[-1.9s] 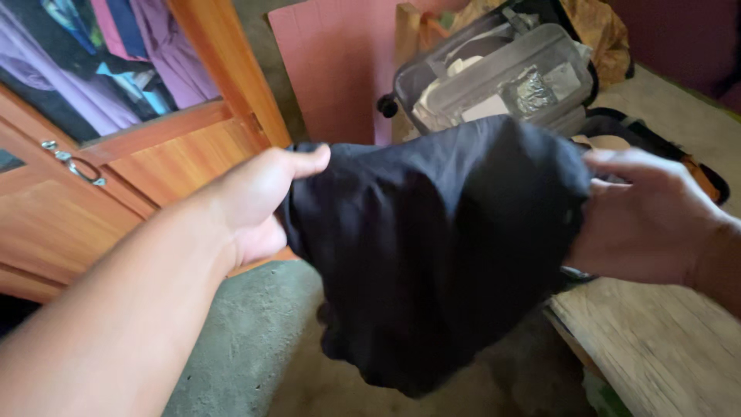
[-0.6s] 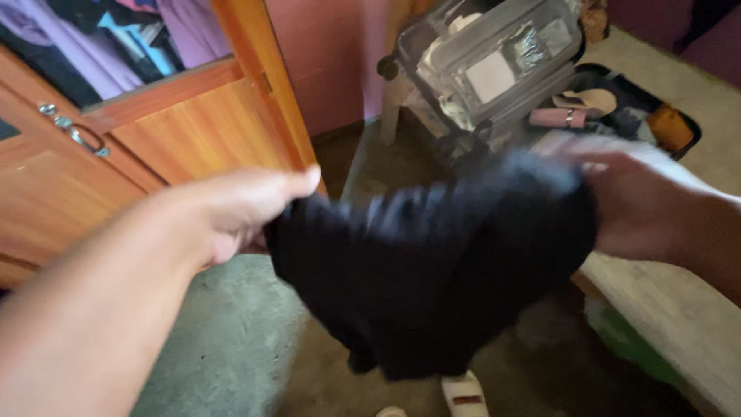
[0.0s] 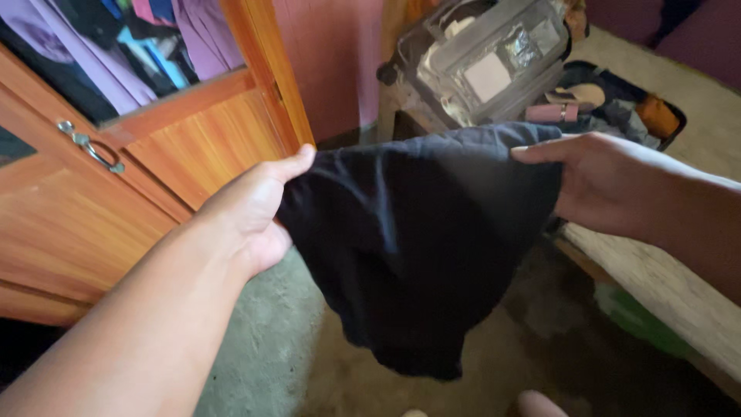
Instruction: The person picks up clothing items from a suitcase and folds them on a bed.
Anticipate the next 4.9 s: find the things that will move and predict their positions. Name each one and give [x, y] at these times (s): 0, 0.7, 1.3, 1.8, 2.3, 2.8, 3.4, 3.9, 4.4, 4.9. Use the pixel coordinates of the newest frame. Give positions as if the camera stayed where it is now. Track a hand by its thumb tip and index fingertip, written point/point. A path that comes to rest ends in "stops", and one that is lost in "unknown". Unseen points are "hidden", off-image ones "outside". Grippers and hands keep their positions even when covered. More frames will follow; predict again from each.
black garment: [411, 237] [467, 233] [541, 271] outside outside outside outside outside outside outside
left hand: [313, 150]/[335, 161] [396, 158]/[410, 173] [495, 176]/[452, 165] outside outside outside outside outside/[728, 195] outside [696, 221]/[680, 223]
right hand: [518, 150]/[501, 149] [602, 162]/[584, 168] outside outside outside outside outside outside outside outside

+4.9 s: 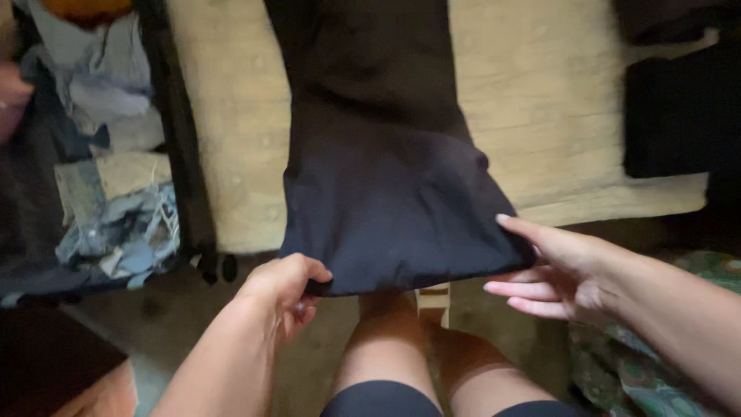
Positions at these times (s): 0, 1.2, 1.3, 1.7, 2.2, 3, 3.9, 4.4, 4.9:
black garment: [382, 145] [359, 15] [390, 73] [428, 125] [428, 125] [428, 125] [476, 182] [487, 196] [502, 192]
left hand: [325, 271]/[317, 277] [229, 113]/[238, 89] [289, 168]/[297, 158] [361, 295]/[353, 287] [412, 239]/[411, 232] [464, 216]/[451, 228] [468, 202]/[417, 198] [452, 168]/[423, 181] [451, 187]/[438, 196]
right hand: [505, 232]/[522, 260] outside [548, 78]/[555, 79] [576, 267]/[595, 275] [581, 264]/[569, 265] [596, 289]/[585, 281] [542, 285]/[541, 290] [557, 290]/[546, 279] [619, 274]/[621, 266]

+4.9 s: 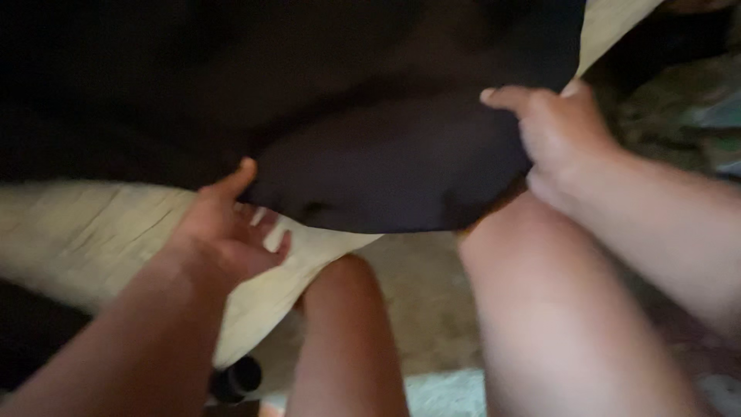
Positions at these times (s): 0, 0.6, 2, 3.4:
black garment: [324, 98] [317, 75] [303, 98] [323, 78]
left hand: [246, 159]/[259, 171] [206, 170]/[210, 184] [140, 214]/[170, 268] [54, 155]/[105, 134]
right hand: [490, 95]/[491, 79] [541, 64]/outside [497, 131]/[501, 129] [350, 183]/[342, 189]

